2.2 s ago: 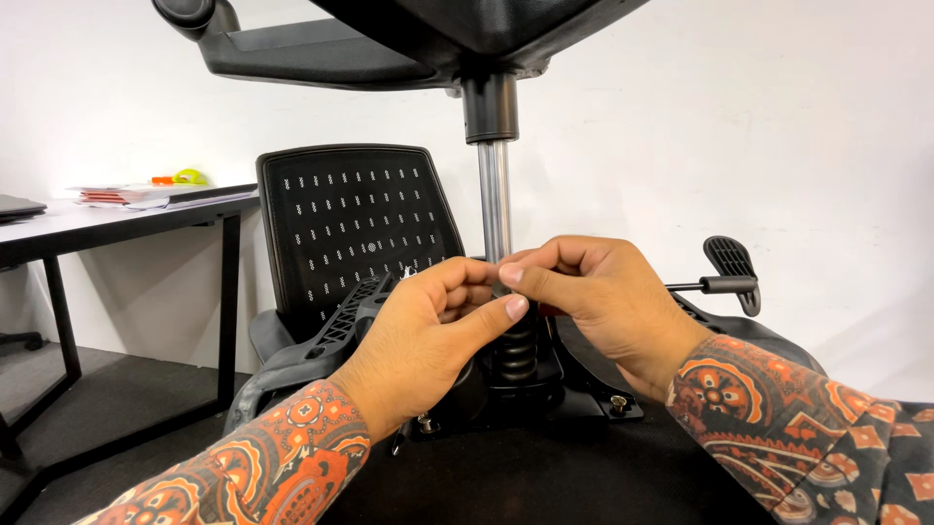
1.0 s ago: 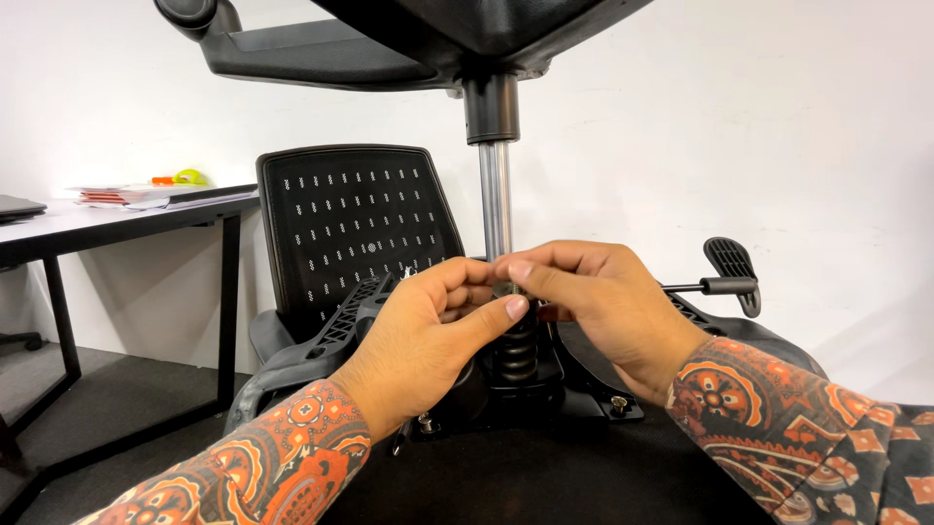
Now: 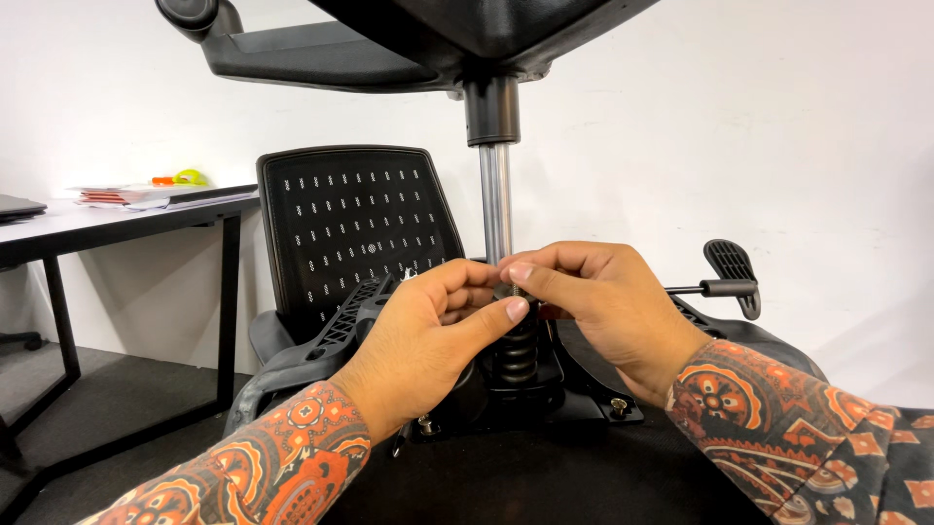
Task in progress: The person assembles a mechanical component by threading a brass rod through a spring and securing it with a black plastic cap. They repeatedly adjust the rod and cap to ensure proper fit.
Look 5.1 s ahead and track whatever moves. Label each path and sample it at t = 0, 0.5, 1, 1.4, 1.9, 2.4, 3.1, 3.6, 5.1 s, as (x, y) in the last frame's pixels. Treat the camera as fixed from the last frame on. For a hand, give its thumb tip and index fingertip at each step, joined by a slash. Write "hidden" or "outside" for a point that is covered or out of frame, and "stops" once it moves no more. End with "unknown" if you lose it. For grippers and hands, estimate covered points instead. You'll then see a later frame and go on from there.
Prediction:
dark round spring cap nut: (509, 290) (506, 293) (509, 291) (508, 292) (504, 294) (495, 294) (485, 293) (484, 304) (495, 307)
left hand: (518, 305)/(524, 288) (516, 309)/(520, 293) (516, 307)/(520, 290) (513, 308)/(520, 290) (515, 309)/(519, 290) (508, 311)/(510, 296) (496, 308)/(488, 302) (493, 324)/(478, 313) (505, 327)/(483, 300)
right hand: (520, 268)/(504, 280) (512, 271)/(514, 282) (521, 269)/(503, 277) (516, 269)/(508, 284) (512, 270)/(507, 284) (503, 273)/(494, 294) (490, 270)/(482, 295) (484, 279)/(476, 302) (501, 294)/(498, 303)

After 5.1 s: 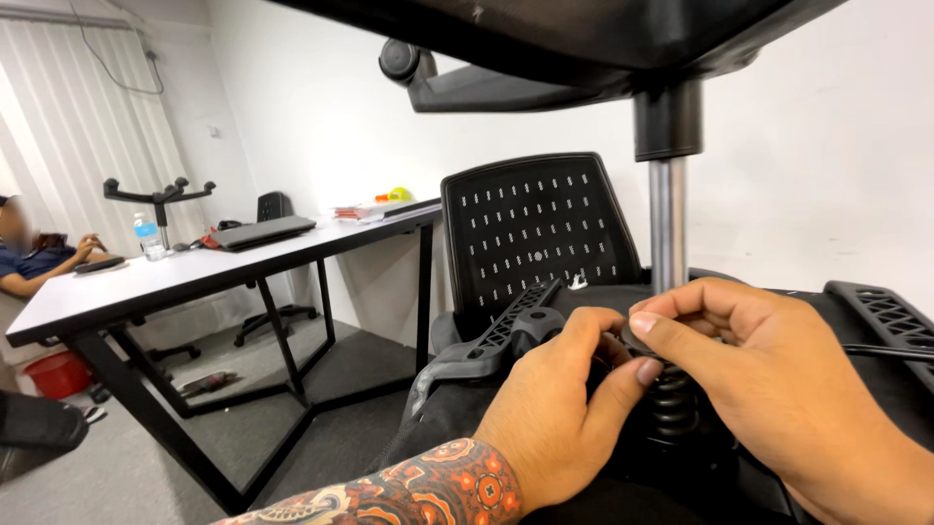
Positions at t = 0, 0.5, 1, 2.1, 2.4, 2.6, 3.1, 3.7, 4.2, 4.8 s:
dark round spring cap nut: (641, 340) (659, 373) (670, 378) (651, 354) (666, 345) (654, 346) (649, 336) (668, 341) (659, 339) (656, 337)
left hand: (650, 369)/(625, 334) (659, 394)/(635, 351) (649, 393)/(630, 360) (651, 378)/(639, 362) (667, 376)/(644, 356) (663, 366)/(644, 351) (648, 356)/(650, 330) (663, 373)/(660, 324) (663, 366)/(660, 317) (663, 363)/(657, 320)
right hand: (649, 325)/(645, 331) (674, 364)/(667, 353) (700, 379)/(689, 371) (672, 341)/(649, 343) (683, 322)/(658, 328) (672, 329)/(648, 336) (650, 314)/(648, 319) (671, 312)/(646, 325) (666, 312)/(648, 323) (660, 311)/(649, 319)

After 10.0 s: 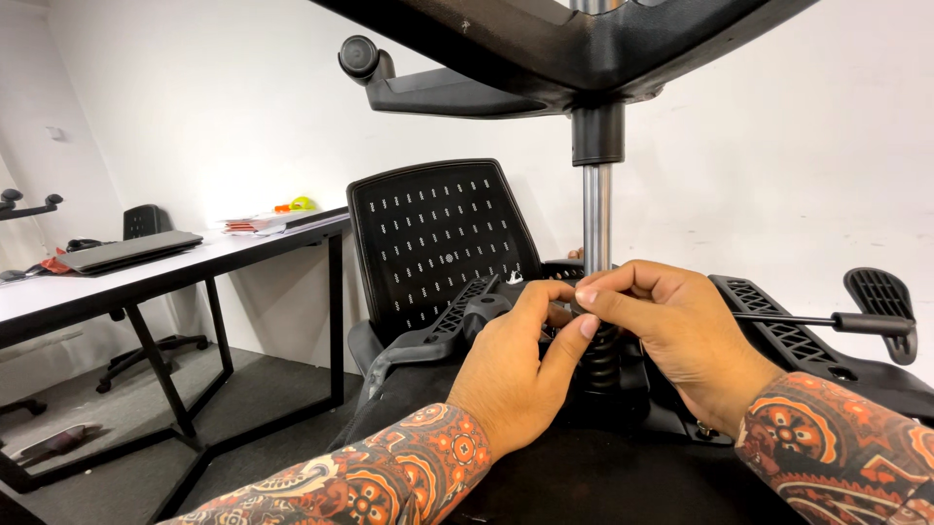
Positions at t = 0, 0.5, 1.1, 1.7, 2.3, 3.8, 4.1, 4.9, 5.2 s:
dark round spring cap nut: (585, 309) (584, 306) (581, 301) (585, 304) (606, 297) (595, 307) stops
left hand: (594, 320)/(575, 296) (588, 319)/(578, 300) (580, 311)/(576, 297) (588, 319)/(583, 292) (516, 262)/(530, 284) (588, 321)/(591, 288) stops
right hand: (592, 292)/(582, 297) (587, 288)/(580, 294) (591, 286)/(576, 290) (584, 280)/(582, 289) (580, 352)/(569, 284) (597, 293)/(591, 288) (606, 285)/(591, 290) (595, 282)/(583, 288) (596, 280)/(579, 289)

